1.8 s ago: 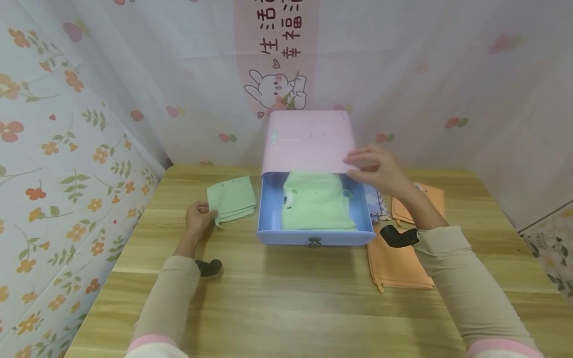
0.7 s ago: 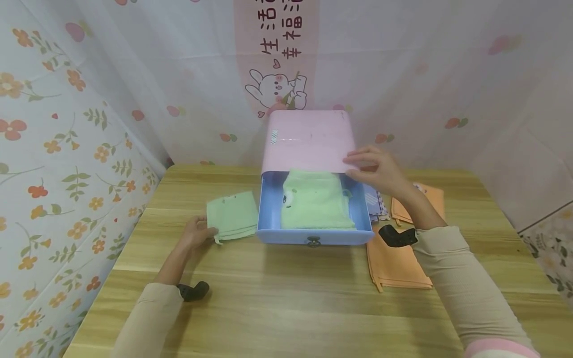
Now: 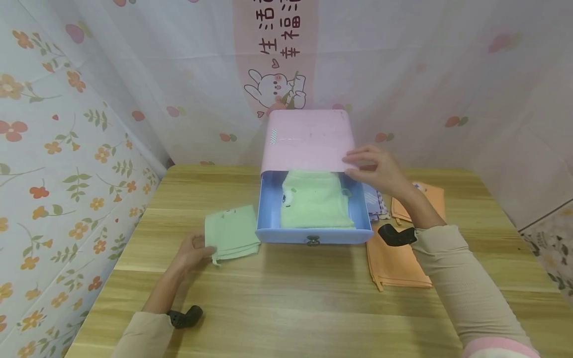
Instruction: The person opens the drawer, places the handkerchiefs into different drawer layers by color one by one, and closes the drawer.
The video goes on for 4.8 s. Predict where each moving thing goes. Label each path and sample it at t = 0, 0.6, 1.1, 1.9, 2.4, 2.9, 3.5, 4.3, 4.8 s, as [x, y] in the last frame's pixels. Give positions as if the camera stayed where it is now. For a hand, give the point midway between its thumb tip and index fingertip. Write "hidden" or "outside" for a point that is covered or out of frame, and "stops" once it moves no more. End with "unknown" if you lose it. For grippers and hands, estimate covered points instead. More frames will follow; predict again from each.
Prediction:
folded green handkerchief: [232, 234] [232, 239] [233, 238] [228, 235] [217, 219] [200, 199] [238, 189] [298, 204] [300, 201]
left hand: [213, 242] [215, 247] [218, 237] [213, 229] [201, 215] [181, 193] [220, 178] [281, 184] [284, 191]

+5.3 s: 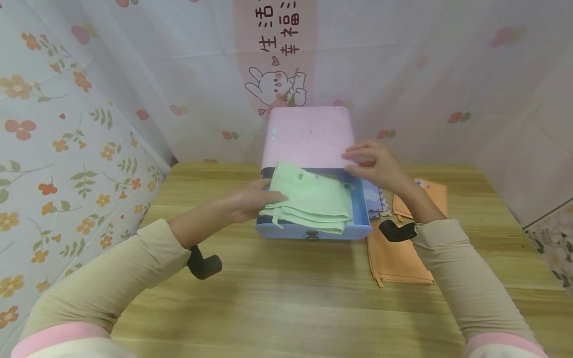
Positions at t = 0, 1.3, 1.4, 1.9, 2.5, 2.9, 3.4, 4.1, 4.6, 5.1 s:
left hand: [289, 191] [303, 184] [301, 184] [288, 177] [275, 172] [284, 156] [290, 191] [295, 251] [309, 248] [316, 246]

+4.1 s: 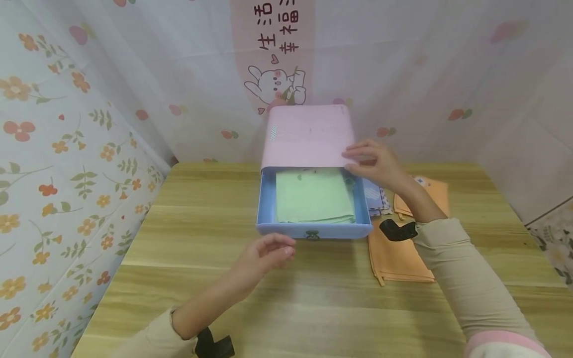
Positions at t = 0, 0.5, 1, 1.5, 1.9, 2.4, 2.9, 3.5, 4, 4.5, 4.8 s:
blue plastic drawer: [313, 213] [313, 213] [313, 213] [314, 215] [314, 209] [314, 198] [312, 189] [311, 183] [311, 178] stops
left hand: [297, 250] [311, 247] [318, 244] [323, 241] [322, 231] [323, 214] [318, 203] [319, 192] [319, 186] stops

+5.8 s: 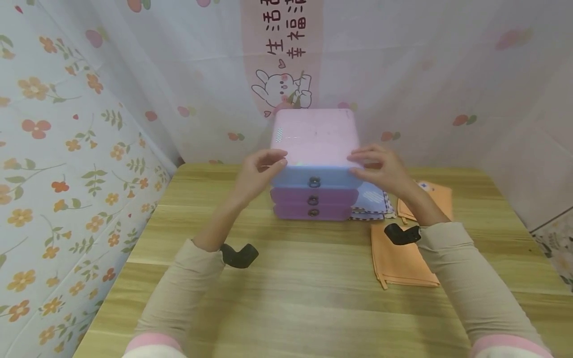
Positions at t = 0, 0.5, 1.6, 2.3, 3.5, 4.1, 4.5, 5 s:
purple plastic drawer: [314, 197] [314, 197] [314, 197] [313, 198] [313, 202] [315, 211] [315, 217] [314, 222]
right hand: [354, 165] [355, 165] [365, 166] [319, 206] [316, 205] [318, 231] [318, 245] [318, 255]

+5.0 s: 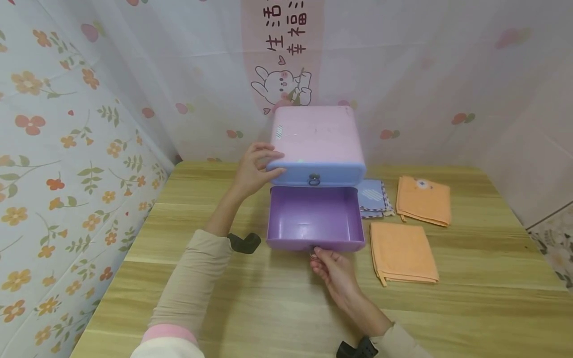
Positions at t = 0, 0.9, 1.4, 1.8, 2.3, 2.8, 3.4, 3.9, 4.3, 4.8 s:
right hand: [318, 253] [329, 263] [368, 260] [406, 220] [432, 202] [441, 206] [444, 209] [444, 212] stops

